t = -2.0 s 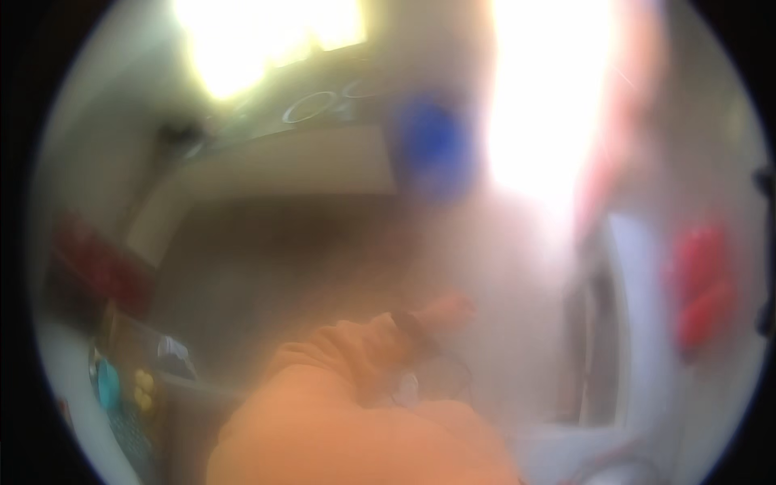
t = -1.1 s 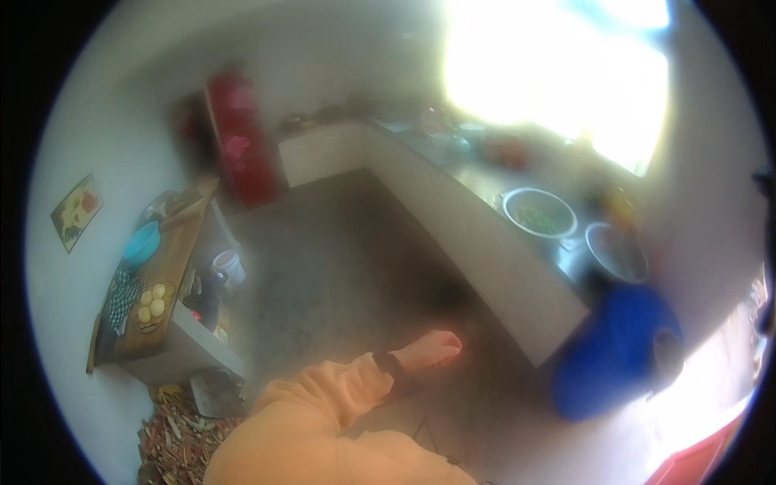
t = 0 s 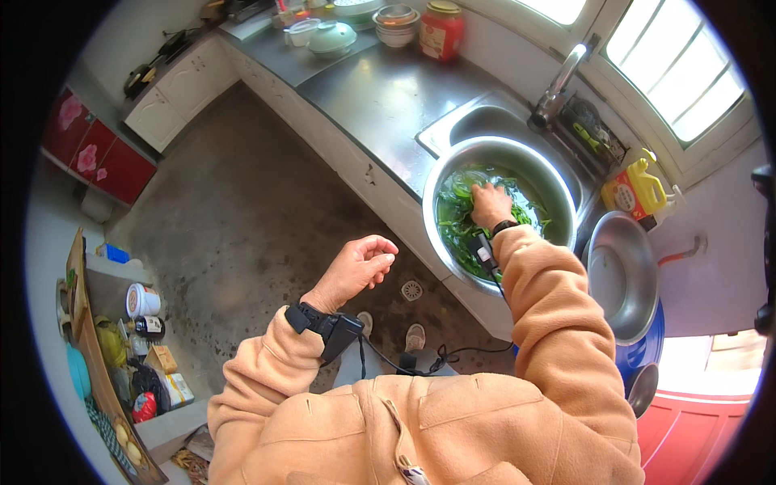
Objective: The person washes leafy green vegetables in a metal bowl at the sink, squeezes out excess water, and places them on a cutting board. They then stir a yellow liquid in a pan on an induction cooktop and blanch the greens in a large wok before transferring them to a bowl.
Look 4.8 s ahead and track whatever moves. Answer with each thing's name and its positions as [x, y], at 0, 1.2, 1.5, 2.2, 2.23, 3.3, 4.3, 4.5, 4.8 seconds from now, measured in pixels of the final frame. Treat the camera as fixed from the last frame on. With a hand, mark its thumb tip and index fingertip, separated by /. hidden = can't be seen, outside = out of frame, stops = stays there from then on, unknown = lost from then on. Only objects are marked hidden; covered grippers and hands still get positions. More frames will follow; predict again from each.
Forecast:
bunch of leafy greens: hidden [504, 183] [544, 148] [630, 79] [633, 78] [505, 163] [512, 179] stops
left hand: [391, 255]/[395, 254] [452, 186]/[454, 189] [465, 176]/[468, 179] [532, 174]/[532, 135] [534, 171]/[534, 133] [505, 139]/[521, 150] [510, 161]/[525, 170] [502, 170]/[515, 177] [505, 168]/[515, 176]
right hand: [474, 211]/[474, 190] [503, 201]/[512, 172] [545, 159]/[544, 148] [641, 68]/[629, 60] [643, 64]/[631, 57] [511, 185]/[515, 149] [512, 182]/[518, 160] [508, 178]/[517, 165] [506, 175]/[513, 163]

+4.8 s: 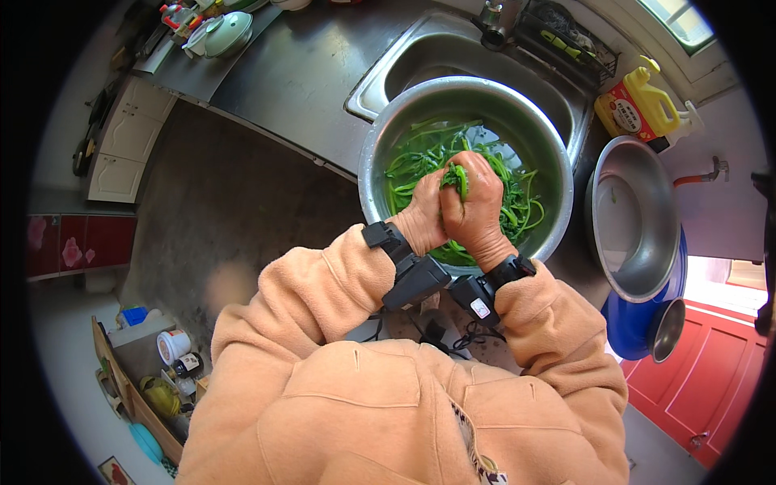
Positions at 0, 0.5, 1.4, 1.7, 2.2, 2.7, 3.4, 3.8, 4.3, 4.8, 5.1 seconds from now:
bunch of leafy greens: [456, 181] [492, 150] [574, 164] [518, 160] hidden hidden [604, 263] [605, 288] [601, 333] [592, 319] [592, 306]
left hand: [443, 165]/[461, 173] [422, 139]/[465, 147] [455, 161]/[472, 163] [448, 178]/[455, 172] [460, 188]/[461, 181] [477, 193]/[475, 185] [467, 155]/[484, 171] [467, 165]/[478, 176] [472, 186]/[478, 199] [471, 204]/[481, 218] [472, 204]/[483, 217]
right hand: [442, 185]/[448, 165] [436, 152]/[455, 141] [460, 215]/[471, 197] [450, 198]/[464, 183] [443, 178]/[458, 177] [451, 167]/[461, 171] [482, 156]/[469, 163] [495, 163]/[477, 175] [500, 180]/[480, 191] [503, 193]/[485, 202] [506, 189]/[487, 199]

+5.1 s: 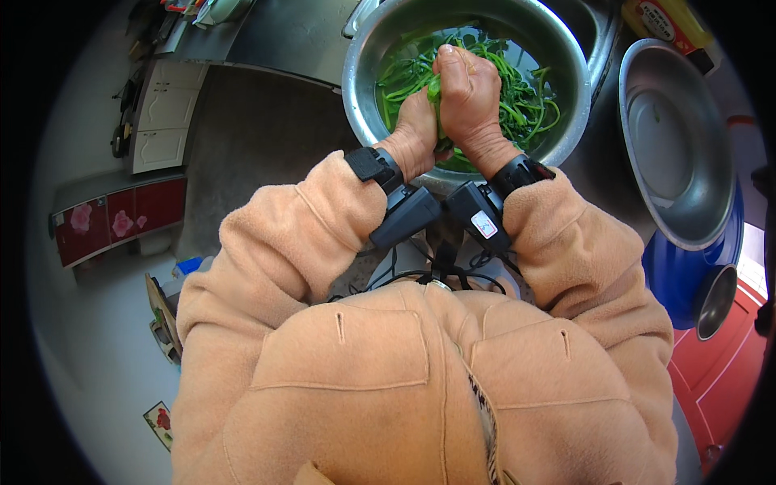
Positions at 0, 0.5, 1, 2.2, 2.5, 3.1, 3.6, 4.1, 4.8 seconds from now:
bunch of leafy greens: [435, 97] [359, 85] [139, 329] [161, 334] [162, 329] [146, 319] hidden hidden hidden
left hand: [435, 84]/[455, 100] [423, 89]/[447, 110] [191, 241]/[204, 233] [166, 336]/[166, 333] [169, 332]/[171, 332] [151, 282]/[151, 278] [142, 201]/[144, 195] [170, 99]/[176, 93] [280, 28]/[298, 24]
right hand: [444, 49]/[438, 70] [425, 45]/[430, 62] [185, 206]/[193, 194] [157, 267]/[158, 267] [159, 267]/[159, 267] [154, 254]/[155, 254] [187, 248]/[187, 243] [279, 152]/[293, 139] outside

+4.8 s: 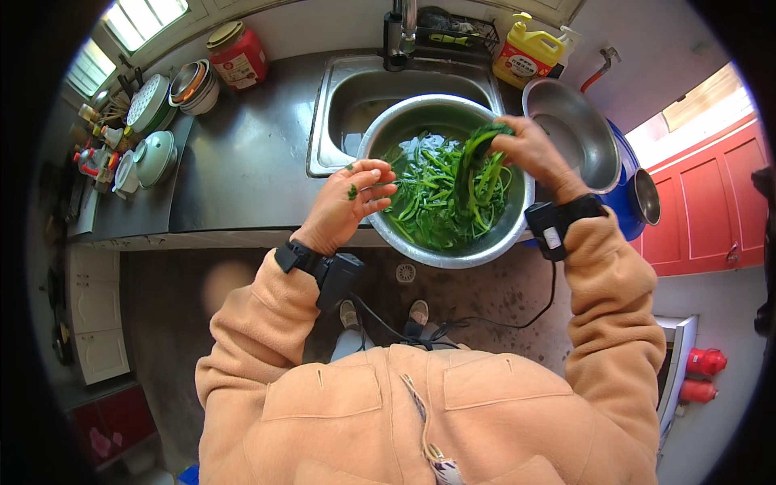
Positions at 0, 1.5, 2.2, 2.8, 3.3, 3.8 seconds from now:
bunch of leafy greens: [478, 155] [470, 122] [443, 120] [438, 108] [438, 121] [428, 79]
left hand: [374, 171]/[386, 167] [424, 136]/[453, 140] [441, 95]/[447, 103] [429, 79]/[442, 82] [451, 105]/[447, 106] [424, 65]/[434, 69]
right hand: [490, 144]/[482, 141] [507, 72]/[486, 72] [481, 124]/[468, 102] [508, 114]/[490, 117] [465, 81]/[434, 93] [448, 151]/[438, 147]

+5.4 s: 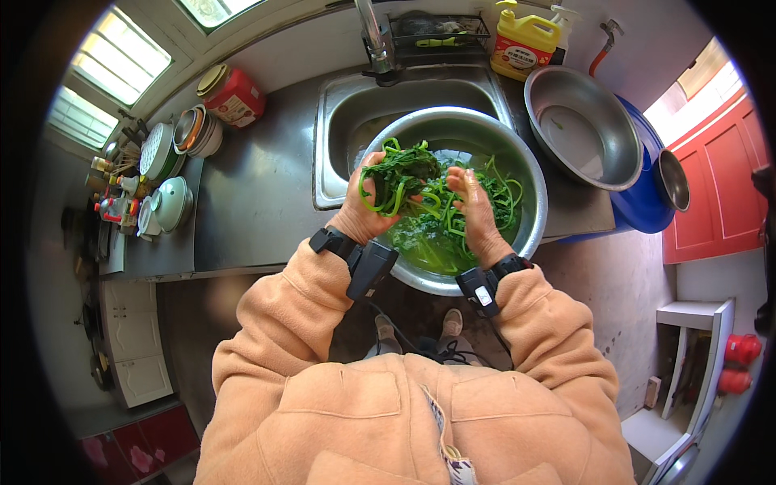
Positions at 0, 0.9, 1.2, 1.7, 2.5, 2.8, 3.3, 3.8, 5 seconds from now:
bunch of leafy greens: [400, 177] [420, 186] [393, 188] [411, 183] [407, 221] [394, 223] [417, 215] [424, 208] [396, 231]
left hand: [378, 151]/[406, 152] [398, 165]/[420, 168] [384, 162]/[403, 160] [386, 162]/[423, 166] [405, 176]/[437, 181] [401, 199]/[419, 191] [417, 195]/[430, 190] [433, 207]/[439, 201] [412, 218]/[413, 203]
right hand: [470, 168]/[450, 168] [455, 148]/[423, 142] [383, 204]/[384, 166] [413, 158]/[414, 157] [395, 215]/[383, 203] [380, 248]/[375, 214] [400, 215]/[402, 206] [410, 195]/[415, 192] [382, 258]/[374, 218]

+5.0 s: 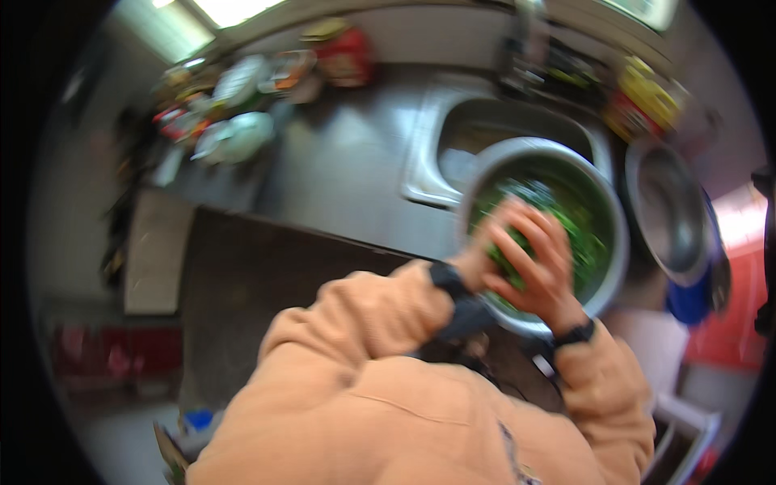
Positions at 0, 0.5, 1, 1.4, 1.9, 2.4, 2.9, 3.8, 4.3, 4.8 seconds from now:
bunch of leafy greens: [510, 252] [530, 297] [530, 267] [529, 247] [533, 244] [568, 254] [574, 264] [554, 265] [557, 264] [535, 282]
left hand: [526, 245]/[531, 231] [531, 234]/[545, 261] [530, 231]/[535, 245] [540, 244]/[543, 255] [539, 245]/[539, 251] [558, 241]/[564, 251] [561, 258]/[564, 269] [536, 269]/[536, 273] [539, 273]/[536, 273] [522, 294]/[516, 293]
right hand: [490, 273]/[499, 234] [513, 298]/[524, 280] [515, 255]/[516, 246] [528, 234]/[527, 231] [535, 233]/[532, 240] [575, 249]/[564, 254] [586, 263]/[573, 274] [565, 259]/[549, 271] [569, 258]/[552, 268] [540, 283]/[526, 289]

